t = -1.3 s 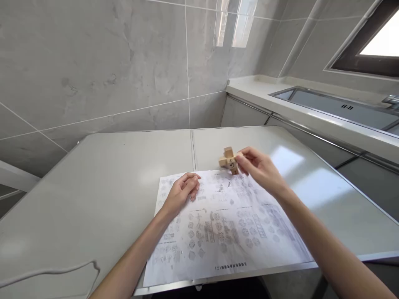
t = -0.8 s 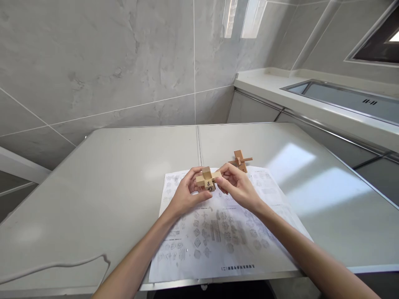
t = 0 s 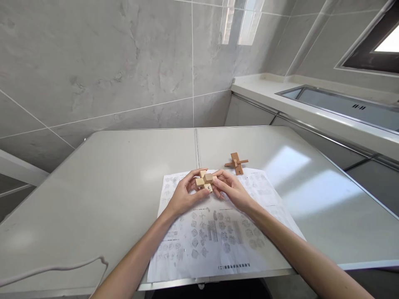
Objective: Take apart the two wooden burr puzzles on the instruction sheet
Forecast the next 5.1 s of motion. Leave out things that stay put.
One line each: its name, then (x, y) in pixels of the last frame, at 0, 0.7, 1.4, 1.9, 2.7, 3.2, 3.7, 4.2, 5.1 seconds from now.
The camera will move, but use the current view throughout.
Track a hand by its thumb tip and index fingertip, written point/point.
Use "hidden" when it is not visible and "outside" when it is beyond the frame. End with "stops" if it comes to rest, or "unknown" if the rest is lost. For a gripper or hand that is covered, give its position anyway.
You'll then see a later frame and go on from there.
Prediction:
light wooden burr puzzle: (205, 181) (206, 185) (209, 193) (206, 185) (204, 181) (198, 176) (188, 170) (199, 175) (188, 176)
left hand: (211, 189)/(208, 171) (214, 200)/(211, 173) (215, 212)/(217, 182) (215, 200)/(210, 174) (213, 189)/(205, 173) (205, 178)/(200, 171) (193, 171)/(192, 166) (209, 185)/(201, 168) (196, 176)/(186, 165)
right hand: (214, 179)/(212, 182) (211, 192)/(213, 200) (215, 203)/(219, 208) (209, 191)/(211, 197) (207, 188)/(204, 183) (209, 183)/(209, 179) (207, 186)/(208, 185) (208, 187)/(208, 181) (211, 181)/(213, 182)

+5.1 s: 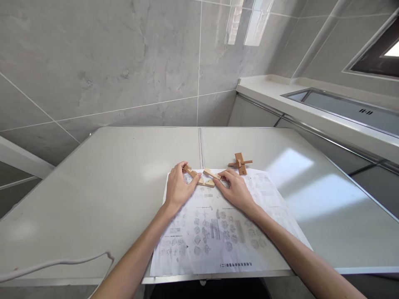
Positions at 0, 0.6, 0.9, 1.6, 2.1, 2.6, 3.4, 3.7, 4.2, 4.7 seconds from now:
light wooden burr puzzle: (192, 174) (193, 173) (194, 173) (202, 182) (202, 185) (190, 176) (177, 174) stops
brown wooden cross puzzle: (240, 164) (240, 164) (240, 164) (240, 164) (240, 164) (240, 164) (240, 164) (240, 164) (240, 161) (229, 160)
light notched wooden stick: (206, 184) (208, 183) (211, 179) (210, 180) hidden hidden (177, 174) stops
light notched wooden stick: (211, 174) (210, 179) (215, 176) (215, 176) hidden hidden (180, 169) stops
left hand: (200, 174)/(190, 163) (199, 173)/(189, 162) (202, 176)/(193, 164) (211, 188)/(206, 174) (213, 190)/(208, 174) (196, 176)/(192, 167) (206, 185)/(210, 174) (206, 186)/(210, 175) (207, 186)/(210, 176) (208, 182)/(208, 173)
right hand: (215, 179)/(217, 180) (209, 185)/(211, 180) (212, 182)/(216, 179) (212, 182)/(214, 179) (211, 185)/(206, 183) (214, 179)/(212, 187) (228, 167)/(224, 175) (236, 160)/(230, 169) (241, 159)/(234, 165) (227, 167)/(227, 179)

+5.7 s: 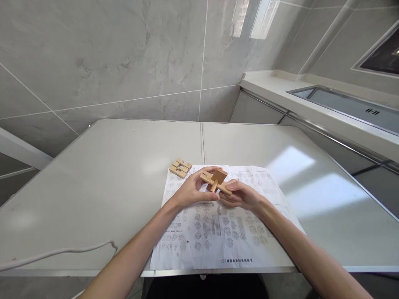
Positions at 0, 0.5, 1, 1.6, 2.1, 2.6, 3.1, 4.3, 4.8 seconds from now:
brown wooden cross puzzle: (216, 181) (214, 180) (215, 172) (217, 173) (218, 170) (222, 161) (232, 159) (222, 175) (222, 177)
brown notched wooden slat: hidden hidden hidden hidden hidden (211, 166) (211, 176) (208, 173) (208, 173)
right hand: (225, 186)/(239, 198) (225, 181)/(233, 198) (218, 182)/(220, 197) (221, 182)/(223, 198) (223, 180)/(227, 195) (230, 168)/(233, 182) (239, 163)/(245, 175) (230, 170)/(235, 185) (232, 169)/(219, 169)

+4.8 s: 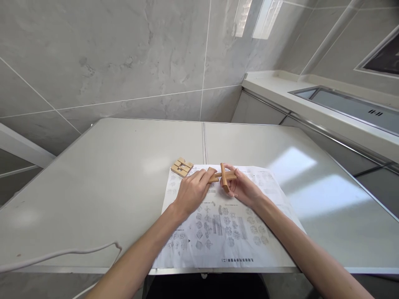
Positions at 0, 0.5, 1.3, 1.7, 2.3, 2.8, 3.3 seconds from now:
brown wooden cross puzzle: (224, 177) (230, 176) (232, 174) (234, 173) (222, 178) stops
brown notched wooden slat: hidden (219, 177) (220, 175) (221, 176) (204, 166) stops
left hand: (208, 180)/(215, 173) (211, 180)/(215, 173) (211, 179)/(215, 175) (210, 179)/(215, 174) (206, 172)/(202, 181) (202, 173)/(200, 180) (202, 173)/(198, 179)
right hand: (234, 168)/(221, 169) (233, 168)/(225, 169) (234, 172)/(229, 167) (235, 170)/(231, 167) (224, 179)/(222, 166) (223, 178)/(217, 165) (224, 179)/(218, 167)

